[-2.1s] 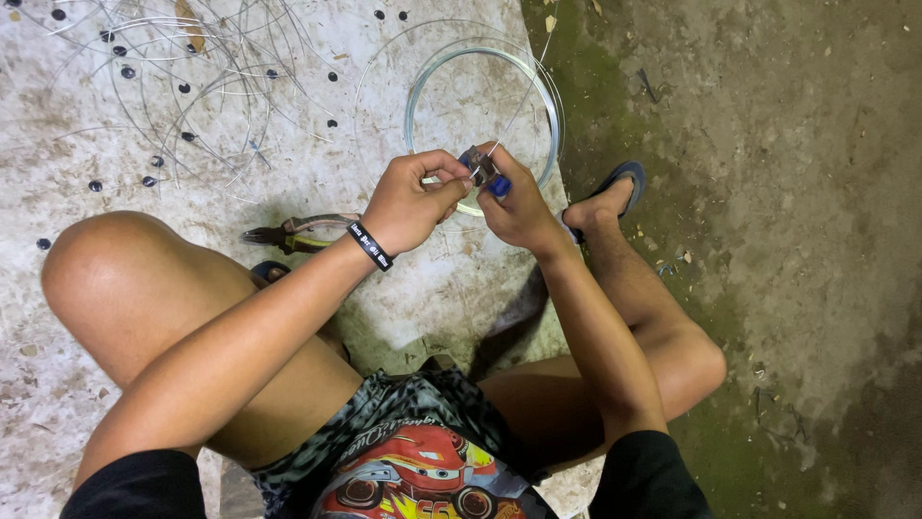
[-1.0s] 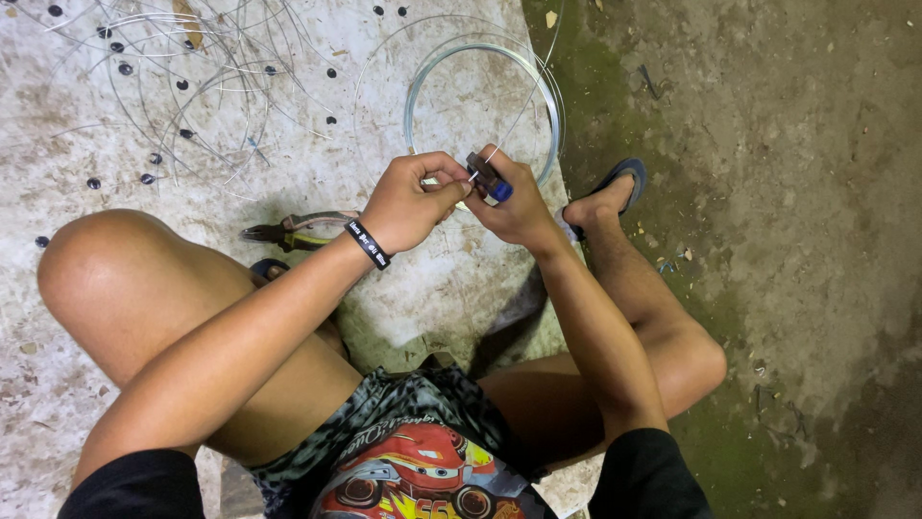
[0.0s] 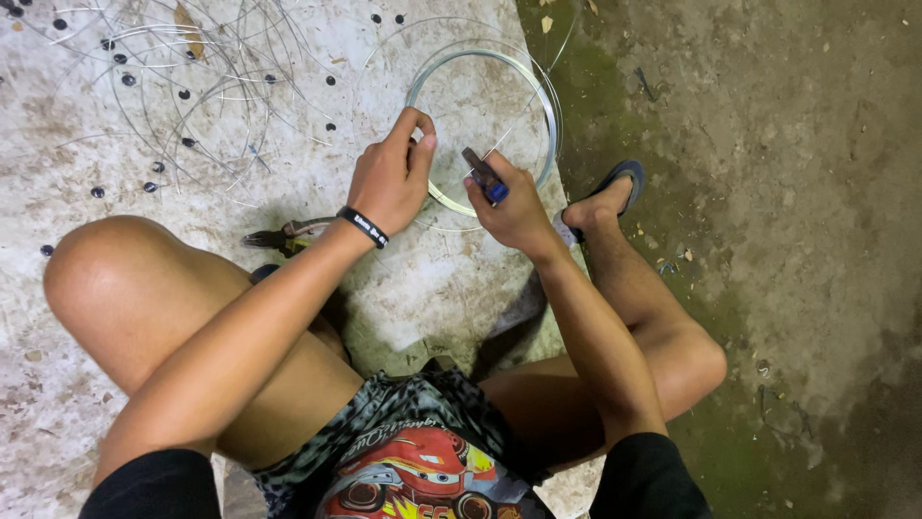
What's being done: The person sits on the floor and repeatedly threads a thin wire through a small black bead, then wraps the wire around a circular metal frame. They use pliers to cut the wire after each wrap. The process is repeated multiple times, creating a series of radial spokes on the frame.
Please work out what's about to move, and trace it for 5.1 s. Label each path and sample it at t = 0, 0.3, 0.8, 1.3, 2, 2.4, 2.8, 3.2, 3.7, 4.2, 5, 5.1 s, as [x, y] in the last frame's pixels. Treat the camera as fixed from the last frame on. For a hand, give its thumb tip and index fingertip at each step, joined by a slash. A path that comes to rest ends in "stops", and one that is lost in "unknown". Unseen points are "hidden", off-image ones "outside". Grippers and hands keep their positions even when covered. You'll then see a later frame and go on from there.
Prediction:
blue-handled cutting pliers: [486, 176] [477, 170] [466, 187] [464, 182] [470, 292] stops
thin wire strand: [498, 143] [491, 128] [466, 133] [439, 121] [410, 108] [413, 101] [419, 104] [426, 85] [456, 93] [464, 2] [516, 54] [525, 51]
left hand: [429, 146]/[422, 141] [424, 126]/[434, 134] [451, 160]/[457, 175] [436, 140]/[438, 156] [422, 120]/[427, 142] [422, 119]/[427, 139] [424, 126]/[432, 138] [431, 118]/[440, 138] [455, 152]/[456, 175] [352, 46]/[372, 71] outside outside
right hand: [466, 179]/[483, 181] [468, 177]/[484, 178] [466, 190]/[472, 179] [474, 200]/[474, 163] [425, 209]/[431, 173] [406, 179]/[407, 143] [417, 152]/[408, 144] [324, 67]/[333, 45] [445, 40]/outside [596, 3]/outside [583, 88]/[571, 81] [586, 90]/[567, 84]

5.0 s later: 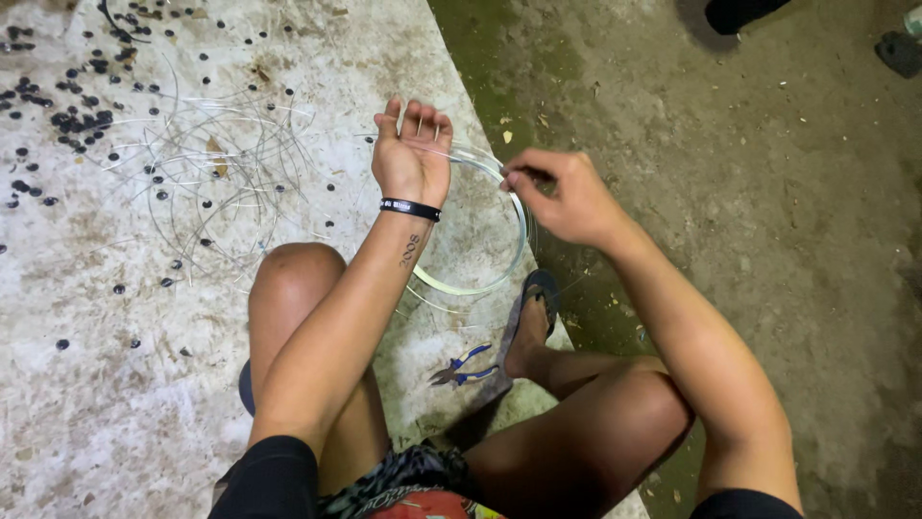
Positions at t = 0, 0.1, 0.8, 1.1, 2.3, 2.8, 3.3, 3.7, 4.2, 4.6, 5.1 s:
thin wire strand: [468, 160] [475, 158] [511, 139] [489, 138] [489, 141] [497, 145] [495, 148] [496, 145] [490, 147] [485, 146] [506, 166]
left hand: [373, 107]/[396, 94] [387, 105]/[401, 100] [451, 110]/[452, 95] [440, 112]/[387, 97] [420, 112]/[400, 102] [445, 123]/[429, 109] [444, 125]/[426, 114] [463, 131]/[431, 109] [427, 121]/[393, 101] [413, 121]/[382, 108] [479, 156]/[467, 147]
right hand: [515, 178]/[507, 174] [518, 179]/[506, 177] [559, 176]/[548, 176] [544, 181]/[533, 180] [540, 188]/[531, 167] [531, 167]/[530, 165] [533, 174]/[524, 168] [534, 172]/[524, 168] [532, 187]/[524, 196] [539, 192]/[534, 206] [519, 182]/[517, 193]

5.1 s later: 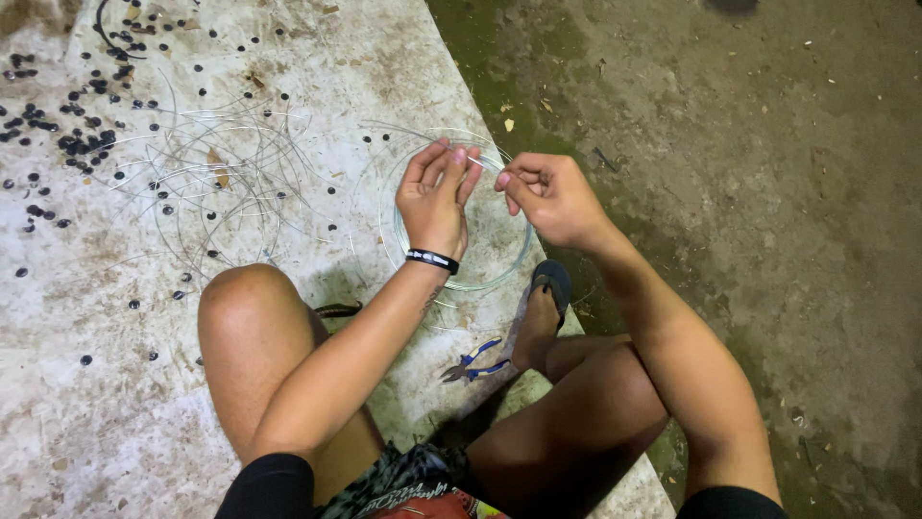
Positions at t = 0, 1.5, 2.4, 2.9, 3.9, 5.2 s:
blue-handled cutting pliers: [473, 365] [473, 365] [473, 365] [473, 365] [464, 372] [482, 261]
thin wire strand: [487, 164] [494, 248] [502, 244] [501, 256] [505, 248] [511, 243]
left hand: [458, 156]/[447, 146] [492, 252]/[488, 249] [487, 244]/[479, 246] [497, 260]/[491, 257] [470, 255]/[465, 257] [467, 255]/[464, 254]
right hand: [500, 180]/[499, 191] [500, 256]/[502, 266] [525, 254]/[524, 264] [503, 264]/[509, 275] [466, 367]/[459, 352] [470, 266]/[474, 241]

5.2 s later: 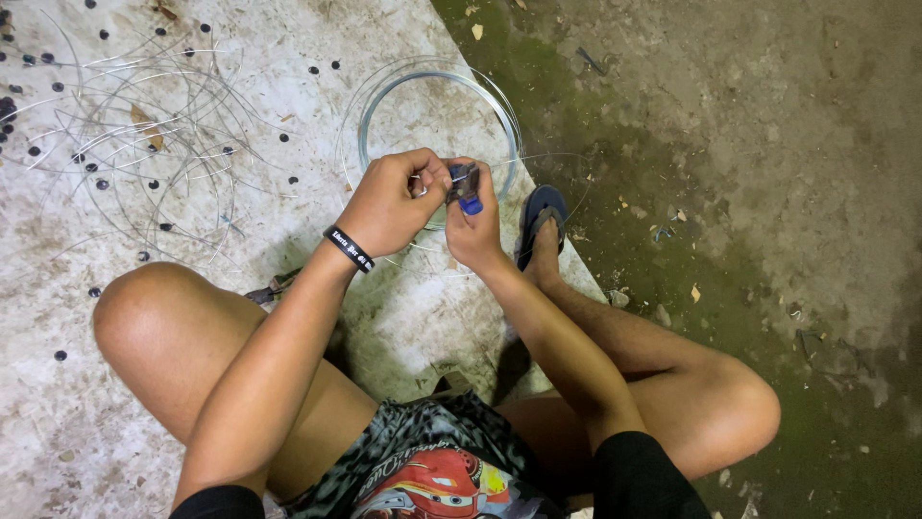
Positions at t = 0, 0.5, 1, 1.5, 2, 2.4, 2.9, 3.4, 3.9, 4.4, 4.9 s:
blue-handled cutting pliers: [465, 189] [466, 185] [466, 182] [467, 182] [469, 181] [470, 182] [471, 185] [465, 185] [434, 187] [438, 198] [436, 203]
thin wire strand: [497, 163] [498, 159] [498, 156] [499, 156] [501, 156] [501, 158] [500, 161] [492, 157] [463, 155] [459, 159] [445, 151]
left hand: [445, 184]/[441, 183] [444, 183]/[439, 184] [441, 179]/[438, 182] [443, 179]/[438, 180] [445, 179]/[441, 180] [446, 178]/[443, 179] [446, 184]/[445, 185] [413, 143]/[409, 147] [400, 144]/[408, 136] [431, 179]/[435, 170] [425, 178]/[426, 172]
right hand: [452, 197]/[453, 166] [449, 187]/[450, 161] [451, 188]/[450, 160] [452, 191]/[451, 160] [451, 190]/[451, 158] [443, 180]/[443, 175] [438, 183]/[446, 188] [432, 184]/[449, 197] [419, 198]/[434, 204] [419, 195]/[429, 199] [432, 213]/[425, 194]

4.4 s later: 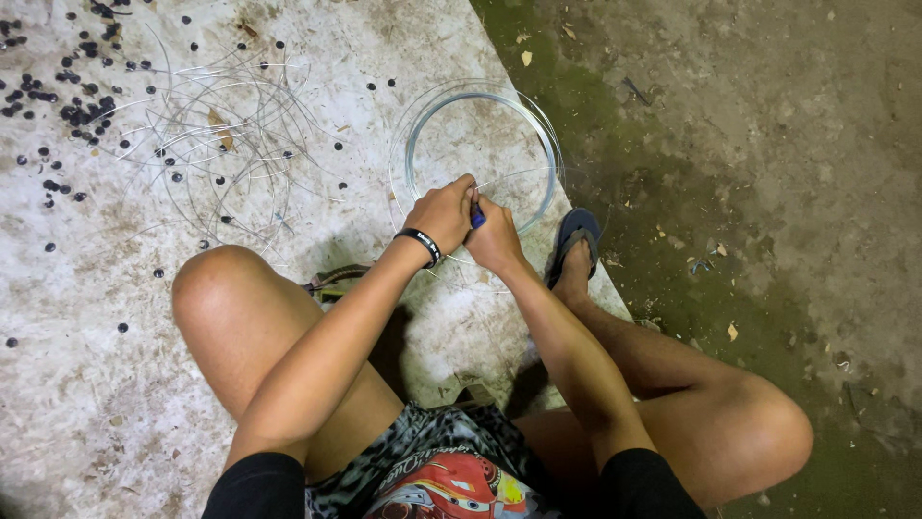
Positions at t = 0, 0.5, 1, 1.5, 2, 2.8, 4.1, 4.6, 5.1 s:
blue-handled cutting pliers: [475, 212] [473, 217] [464, 318] stops
thin wire strand: [498, 177] [486, 169] [470, 148] [468, 136] [456, 131] [479, 126] [459, 113] stops
left hand: [471, 194]/[475, 186] [466, 192]/[467, 187] [451, 167]/[451, 173] [448, 160]/[449, 169] [457, 165]/[457, 161] [443, 146]/[446, 157] [408, 103]/[432, 73] [425, 90]/[435, 70] [424, 93]/[390, 92]
right hand: [458, 208]/[467, 213] [469, 226]/[464, 208] [440, 299]/[456, 279] [431, 217]/[422, 188] [363, 183]/[352, 191] [530, 120]/[557, 122] [481, 128]/[480, 120] [488, 127]/[483, 131] [487, 129]/[482, 133]

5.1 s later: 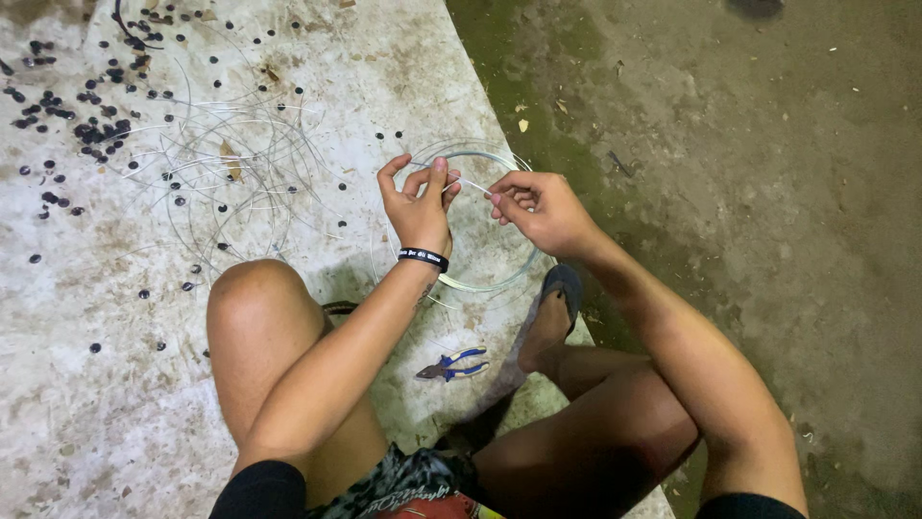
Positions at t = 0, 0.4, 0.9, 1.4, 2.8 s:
left hand: [441, 161]/[409, 156] [421, 160]/[411, 153] [422, 159]/[409, 153] [446, 167]/[406, 148] [452, 177]/[442, 168]

